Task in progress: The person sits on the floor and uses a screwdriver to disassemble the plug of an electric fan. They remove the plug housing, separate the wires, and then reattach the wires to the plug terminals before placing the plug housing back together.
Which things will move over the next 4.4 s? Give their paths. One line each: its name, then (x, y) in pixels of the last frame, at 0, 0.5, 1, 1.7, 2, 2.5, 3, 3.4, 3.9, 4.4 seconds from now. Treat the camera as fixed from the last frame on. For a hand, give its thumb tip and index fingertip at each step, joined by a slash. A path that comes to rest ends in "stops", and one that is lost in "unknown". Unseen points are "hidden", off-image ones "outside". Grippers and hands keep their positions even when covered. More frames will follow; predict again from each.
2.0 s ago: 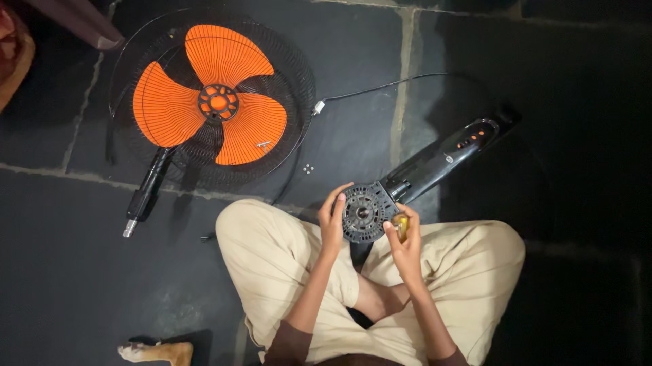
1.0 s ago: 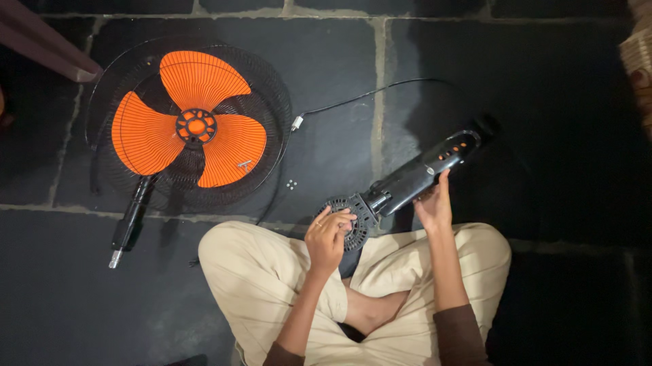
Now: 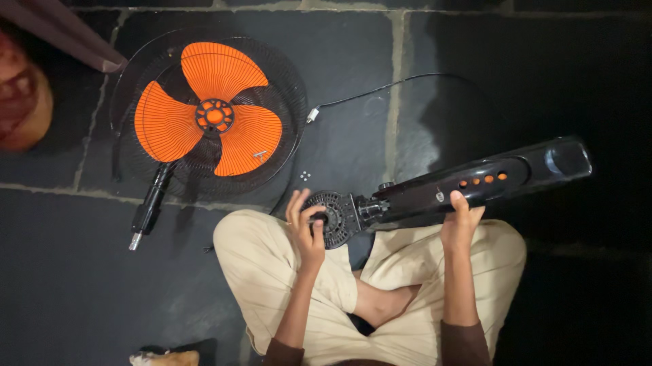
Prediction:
black fan motor with control column: (399, 204) (408, 215) (404, 180) (386, 155) (389, 147) (392, 145) (389, 133) (387, 138) (378, 149) (389, 143)
yellow screwdriver: hidden hidden (481, 113) (412, 77) (415, 78) (417, 81) (332, 90) (332, 81) (374, 79) (585, 268)
two-pin plug on black cord: (313, 115) (313, 115) (313, 115) (313, 115) (313, 115) (313, 115) (313, 115) (316, 104) (379, 96) outside
left hand: (317, 218)/(322, 209) (317, 214)/(333, 213) (336, 196)/(349, 195) (352, 193)/(347, 182) (370, 198)/(341, 177) (372, 194)/(342, 175) (376, 197)/(342, 173) (373, 197)/(347, 170) (374, 199)/(347, 172) (372, 199)/(344, 177)
right hand: (455, 197)/(472, 180) (437, 213)/(472, 194) (413, 126)/(477, 111) (368, 87)/(406, 76) (377, 86)/(402, 82) (378, 84)/(411, 81) (330, 110)/(327, 92) (331, 92)/(331, 85) (362, 94)/(359, 95) (586, 273)/(589, 257)

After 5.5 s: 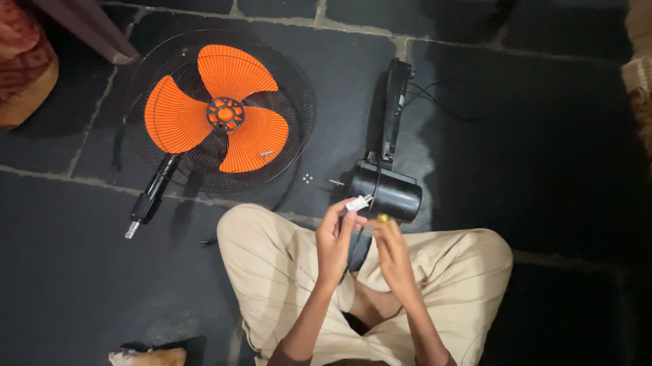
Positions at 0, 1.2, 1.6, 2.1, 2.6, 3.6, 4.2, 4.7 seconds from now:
yellow screwdriver: (378, 221) (428, 223) (384, 234) (385, 240) (390, 244) (385, 238) stops
two-pin plug on black cord: (357, 204) (363, 221) (348, 213) stops
left hand: (352, 213)/(355, 201) (352, 220)/(357, 224) (336, 218)/(346, 220) (341, 216)/(352, 222) (344, 218)/(351, 222) (350, 219)/(348, 212) stops
right hand: (376, 235)/(370, 225) (442, 239)/(456, 238) (403, 255)/(399, 241) (404, 264)/(395, 247) (404, 262)/(404, 239) (394, 252)/(396, 234) (387, 254)/(392, 233) (387, 248)/(391, 233)

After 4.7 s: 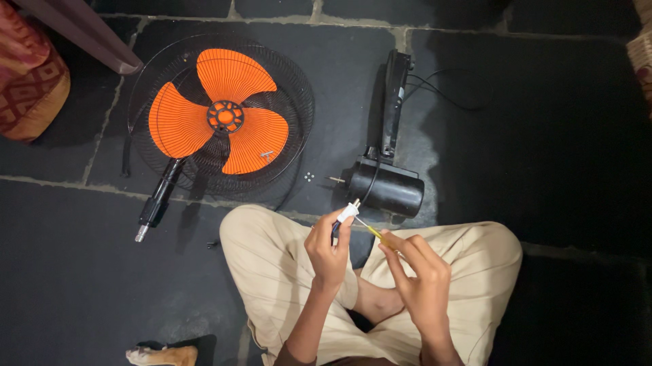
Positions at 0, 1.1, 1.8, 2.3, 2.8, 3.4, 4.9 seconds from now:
left hand: (348, 217)/(344, 211) (354, 222)/(350, 213) (349, 220)/(353, 214) stops

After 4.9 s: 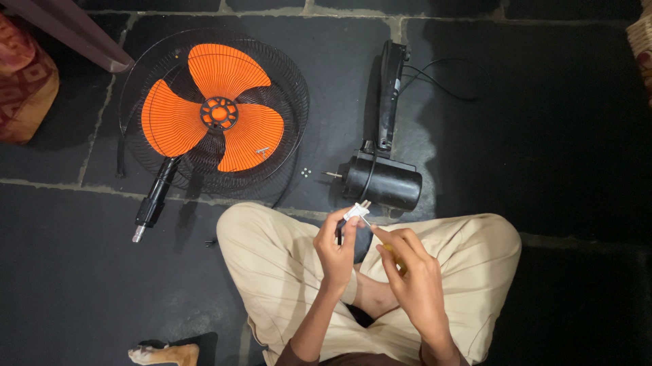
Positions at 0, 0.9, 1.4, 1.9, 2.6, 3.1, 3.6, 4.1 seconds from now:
right hand: (379, 248)/(374, 225) (388, 247)/(380, 223) (385, 238)/(387, 233) (381, 240)/(390, 231) (381, 244)/(380, 225) (384, 247)/(378, 222) (384, 246)/(378, 227) (388, 247)/(375, 227)

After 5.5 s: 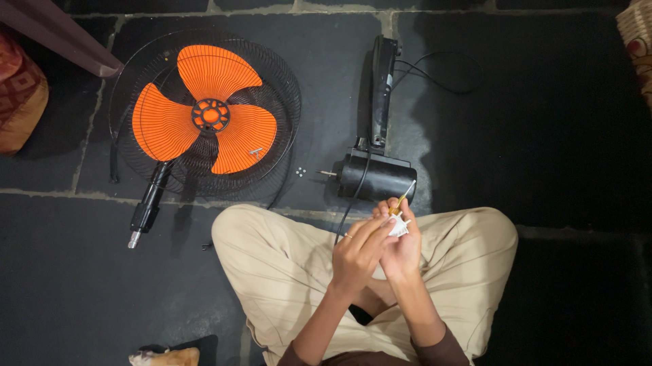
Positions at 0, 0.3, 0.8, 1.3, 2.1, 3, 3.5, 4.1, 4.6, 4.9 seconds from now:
yellow screwdriver: (397, 204) (396, 205) (392, 204) (385, 212) (430, 227) (425, 247) (422, 254) (447, 240) (451, 239) (453, 237)
two-pin plug on black cord: (397, 226) (396, 224) (382, 219) (379, 219) (407, 247) (463, 356) (463, 356) (463, 356) (470, 353) (474, 319)
white plug housing half: hidden hidden (393, 227) (391, 228) (436, 241) (440, 260) (436, 252) (444, 307) (450, 349) (443, 314)
left hand: (392, 237)/(392, 220) (389, 234)/(385, 222) (378, 227)/(374, 217) (374, 224)/(372, 214) (401, 255)/(400, 244) (429, 261)/(440, 251) (429, 251)/(427, 243) (419, 267)/(424, 268) outside/(455, 360) (465, 336)/(464, 335)
right hand: (406, 200)/(396, 210) (405, 200)/(394, 209) (401, 201)/(390, 208) (397, 201)/(389, 210) (440, 217)/(430, 218) (431, 240)/(422, 237) (433, 240)/(424, 235) (457, 227)/(446, 229) (461, 226)/(451, 228) (464, 225)/(455, 228)

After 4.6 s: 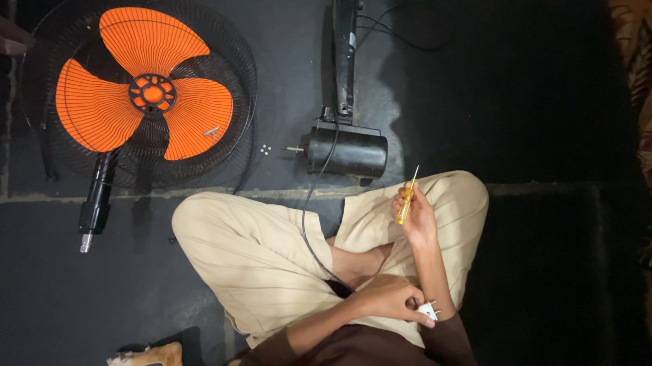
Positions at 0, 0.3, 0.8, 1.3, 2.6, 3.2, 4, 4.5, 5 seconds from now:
black fan motor with control column: (345, 110) (345, 110) (345, 110) (345, 110) (345, 110) (345, 110) (344, 95) (351, 65) (357, 62)
yellow screwdriver: (407, 198) (409, 197) (441, 142) (430, 143) (518, 144) (496, 157) (367, 179) (354, 156) (361, 152)
two-pin plug on black cord: (427, 311) (428, 281) (394, 46) (355, 136) (407, 152) (362, 181) hidden hidden hidden
white plug housing half: (411, 303) (402, 274) (373, 76) hidden hidden hidden hidden hidden (328, 165)
white plug housing half: hidden hidden hidden hidden (481, 172) (477, 166) (360, 190) (350, 167) (342, 166)
left hand: (429, 329)/(416, 312) (423, 291)/(422, 290) (397, 61)/(404, 61) (363, 148)/(351, 145) (381, 214)/(368, 206) (304, 206)/(303, 203) (336, 152)/(347, 171) (334, 127)/(337, 141) (325, 166)/(322, 153)
right hand: (417, 184)/(408, 187) (419, 183)/(410, 187) (456, 127)/(445, 131) (442, 127)/(432, 133) (497, 142)/(501, 155) (474, 168)/(490, 168) (360, 199)/(367, 184) (347, 171)/(355, 160) (351, 151)/(354, 155)

